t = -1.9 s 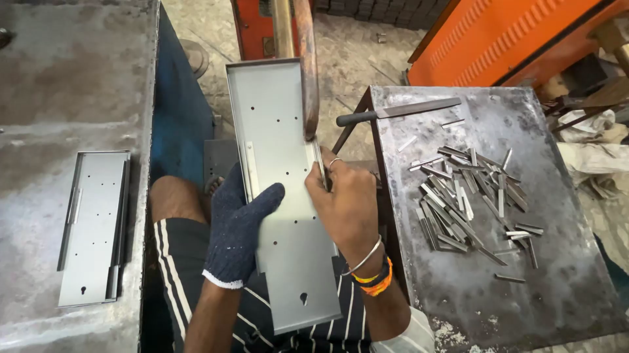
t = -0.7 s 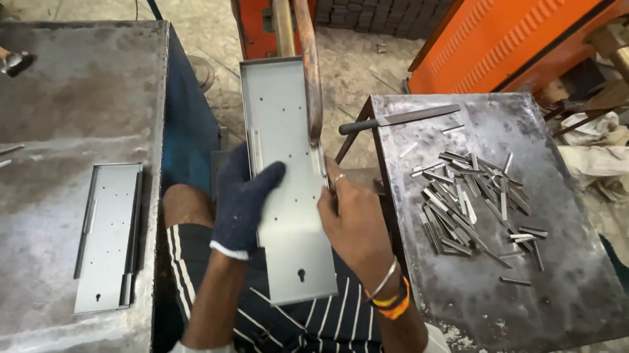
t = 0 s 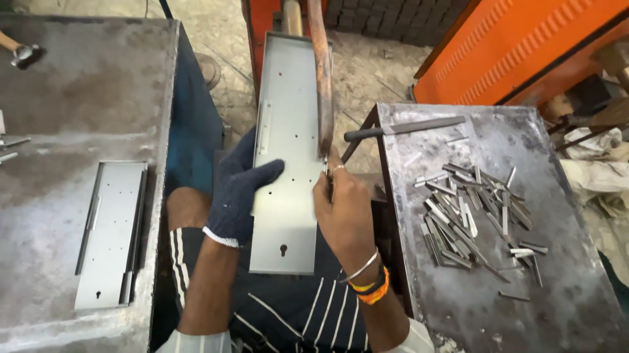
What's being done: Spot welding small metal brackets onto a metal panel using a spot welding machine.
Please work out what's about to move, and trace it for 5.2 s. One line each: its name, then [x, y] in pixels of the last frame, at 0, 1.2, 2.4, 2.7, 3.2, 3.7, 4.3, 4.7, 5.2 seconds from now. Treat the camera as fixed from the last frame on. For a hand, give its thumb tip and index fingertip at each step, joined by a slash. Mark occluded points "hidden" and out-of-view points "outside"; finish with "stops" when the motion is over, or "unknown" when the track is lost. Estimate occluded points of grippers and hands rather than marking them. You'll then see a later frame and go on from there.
grey sheet-metal panel: [290, 157] [266, 187] outside outside hidden hidden hidden hidden hidden
grey sheet-metal panel: [113, 233] [113, 233] [113, 233] [110, 234] [87, 218] [199, 219] [300, 217] [308, 220] [304, 226]
flat metal spacer bar: [328, 178] [308, 208] [180, 254] [202, 253] [350, 219] [438, 193] [432, 189] [446, 173] [321, 219]
small metal bracket: [322, 159] [299, 169] hidden hidden hidden hidden hidden hidden hidden
small metal bracket: hidden hidden hidden hidden hidden hidden hidden [429, 171] [382, 189]
left hand: [281, 166]/[272, 124] [254, 190]/[255, 160] outside [88, 265]/[59, 260] [146, 203]/[140, 208] [207, 205]/[205, 202] [289, 209]/[287, 199] [298, 212]/[296, 203] [302, 217]/[305, 211]
right hand: [321, 177]/[330, 146] [294, 208]/[302, 187] [184, 262]/[186, 258] [205, 257]/[204, 253] [351, 223]/[349, 217] [433, 197]/[446, 195] [432, 190]/[440, 187] [429, 173]/[437, 178] [313, 224]/[321, 214]

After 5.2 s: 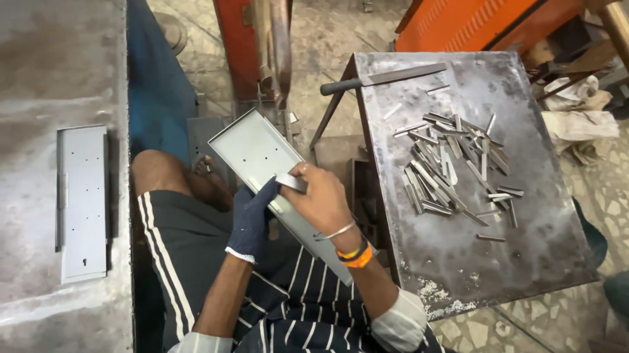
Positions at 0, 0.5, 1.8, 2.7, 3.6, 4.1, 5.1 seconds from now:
grey sheet-metal panel: [275, 191] [271, 186] [266, 164] [255, 111] [242, 127] [244, 137] outside
flat metal spacer bar: [291, 182] [279, 188] [308, 140] [301, 132] [291, 145] [291, 155] [127, 256]
small metal bracket: [356, 151] [266, 182] [294, 118] [294, 106] [285, 119] [287, 126] hidden
left hand: [272, 182]/[277, 176] [272, 189]/[271, 182] [261, 148]/[254, 123] [251, 82]/[249, 53] [246, 98]/[249, 74] [249, 104]/[252, 84] outside
right hand: [282, 187]/[290, 177] [277, 192]/[275, 179] [295, 131]/[299, 110] [292, 129]/[303, 128] [279, 152]/[293, 113] [279, 158]/[293, 121] [133, 259]/[148, 264]

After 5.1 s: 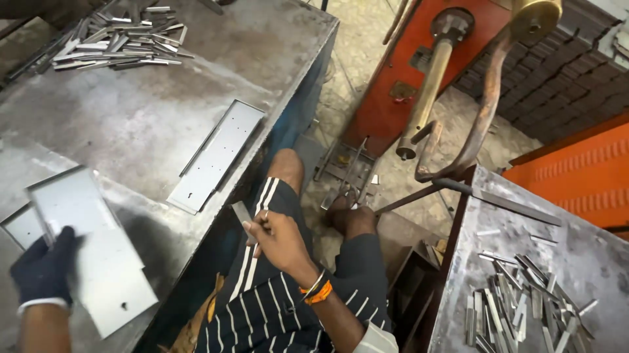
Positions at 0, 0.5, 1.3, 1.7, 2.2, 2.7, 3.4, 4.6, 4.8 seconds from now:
grey sheet-metal panel: [93, 250] [110, 269] stops
grey sheet-metal panel: [216, 155] [228, 146] [296, 193] [336, 221] [378, 232] [369, 233] [371, 233] [443, 231] [442, 229]
flat metal spacer bar: [244, 219] [284, 206] [466, 262] [518, 263] [443, 252] [402, 242] [381, 236] [447, 224] [446, 224]
small metal bracket: hidden hidden hidden hidden hidden [383, 224] [374, 226] [445, 206] [447, 207]
left hand: [70, 235]/[66, 237] [224, 166]/[215, 154] unknown
right hand: [247, 224]/[252, 234] [288, 208]/[284, 208] [453, 252]/[455, 260] [514, 267]/[524, 264] [439, 250]/[445, 252] [392, 241]/[401, 235] [378, 243]/[384, 230] [443, 215]/[447, 215] [444, 215]/[451, 211]

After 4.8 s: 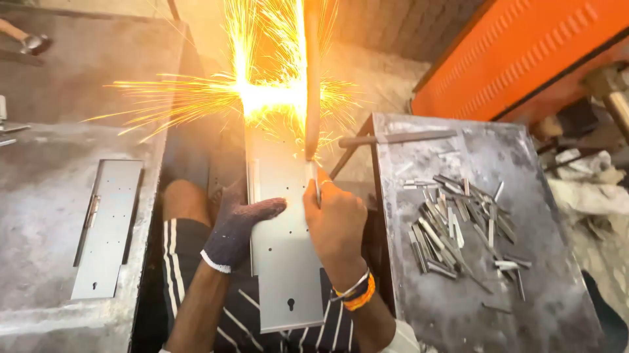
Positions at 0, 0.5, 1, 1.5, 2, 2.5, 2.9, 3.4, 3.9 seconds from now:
grey sheet-metal panel: [283, 206] [272, 155] [267, 156] [234, 189] [54, 285] outside outside outside hidden
grey sheet-metal panel: [108, 227] [108, 227] [108, 227] [108, 227] [108, 227] [108, 227] [83, 225] [110, 233] [96, 271]
flat metal spacer bar: [317, 188] [314, 178] [311, 181] [291, 197] [173, 278] [182, 268] [185, 264] [214, 244] [394, 200]
small metal bracket: [311, 173] [307, 156] [307, 156] [281, 159] [150, 227] hidden hidden hidden hidden
left hand: [282, 203]/[280, 175] [273, 143]/[274, 122] [272, 142]/[275, 124] [241, 170]/[243, 159] [113, 250]/[103, 240] outside [118, 246]/[79, 233] [147, 252]/[75, 241] [103, 240]/[77, 231]
right hand: [310, 182]/[318, 174] [306, 180]/[314, 168] [305, 186]/[316, 160] [270, 189]/[290, 188] [182, 287]/[202, 288] [194, 269]/[195, 274] [200, 267]/[199, 267] [229, 247]/[225, 248] [380, 208]/[389, 199]

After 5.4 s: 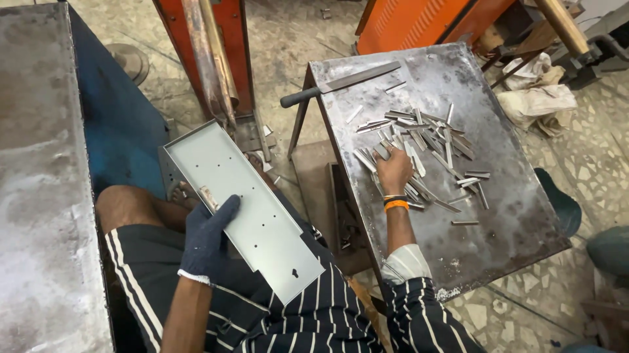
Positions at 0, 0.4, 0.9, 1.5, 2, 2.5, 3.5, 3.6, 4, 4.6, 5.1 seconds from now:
grey sheet-metal panel: [244, 211] [247, 212] [243, 222] [218, 219] [205, 221] [181, 231] [176, 190] [177, 190] [173, 198] [155, 164] [149, 154]
flat metal spacer bar: [381, 151] [362, 166] [362, 164] [252, 217] [245, 204] [260, 198] [260, 163] [261, 164] [258, 169] [253, 158] [252, 161]
small metal bracket: hidden hidden [367, 154] [239, 198] [225, 205] [243, 182] [242, 138] [243, 138] [240, 146] [237, 138] [238, 139]
left hand: [234, 202]/[235, 194] [235, 205]/[237, 197] [233, 206]/[241, 200] [236, 211]/[243, 206] [237, 215]/[240, 207] [225, 218]/[228, 211] [218, 186]/[212, 165] [218, 187]/[212, 165] [215, 191]/[211, 167] [198, 153]/[193, 131] [195, 140]/[191, 120]
right hand: [374, 154]/[384, 150] [362, 168]/[367, 161] [364, 167]/[368, 163] [254, 219]/[255, 209] [241, 203]/[242, 197] [254, 206]/[261, 189] [247, 158]/[251, 140] [248, 158]/[252, 140] [244, 164]/[248, 148] [242, 157]/[249, 129] [246, 161]/[247, 131]

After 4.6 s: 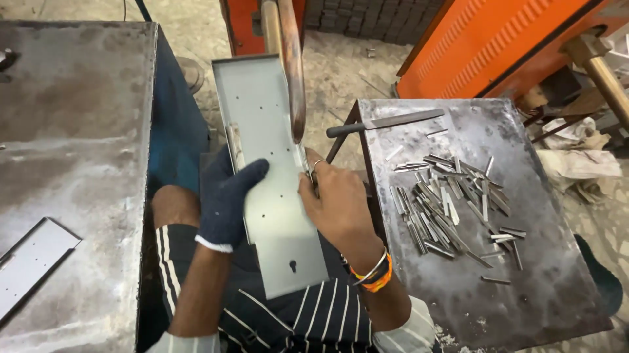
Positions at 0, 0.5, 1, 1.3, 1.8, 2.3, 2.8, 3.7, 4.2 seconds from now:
grey sheet-metal panel: [270, 175] [265, 166] [270, 188] [274, 204] [247, 223] [101, 293] outside outside outside
grey sheet-metal panel: [30, 267] [30, 267] [30, 267] [30, 267] [30, 267] [30, 267] [30, 267] [7, 307] outside
flat metal spacer bar: [311, 176] [308, 179] [313, 198] [313, 211] [301, 223] [183, 254] [172, 288] [179, 285] [193, 254]
small metal bracket: [300, 157] [299, 158] [302, 164] [302, 176] [284, 176] [150, 235] hidden hidden hidden
left hand: [264, 166]/[261, 145] [263, 154]/[261, 136] [265, 174]/[264, 155] [266, 186]/[264, 166] [245, 196]/[244, 174] [126, 268]/[114, 257] outside [150, 260]/[133, 267] [66, 244]/[49, 253]
right hand: [302, 175]/[311, 150] [303, 178]/[307, 151] [306, 198]/[312, 180] [307, 212]/[312, 185] [287, 211]/[298, 205] [193, 262]/[208, 263] [180, 290]/[191, 294] [186, 287]/[194, 290] [198, 256]/[200, 259]

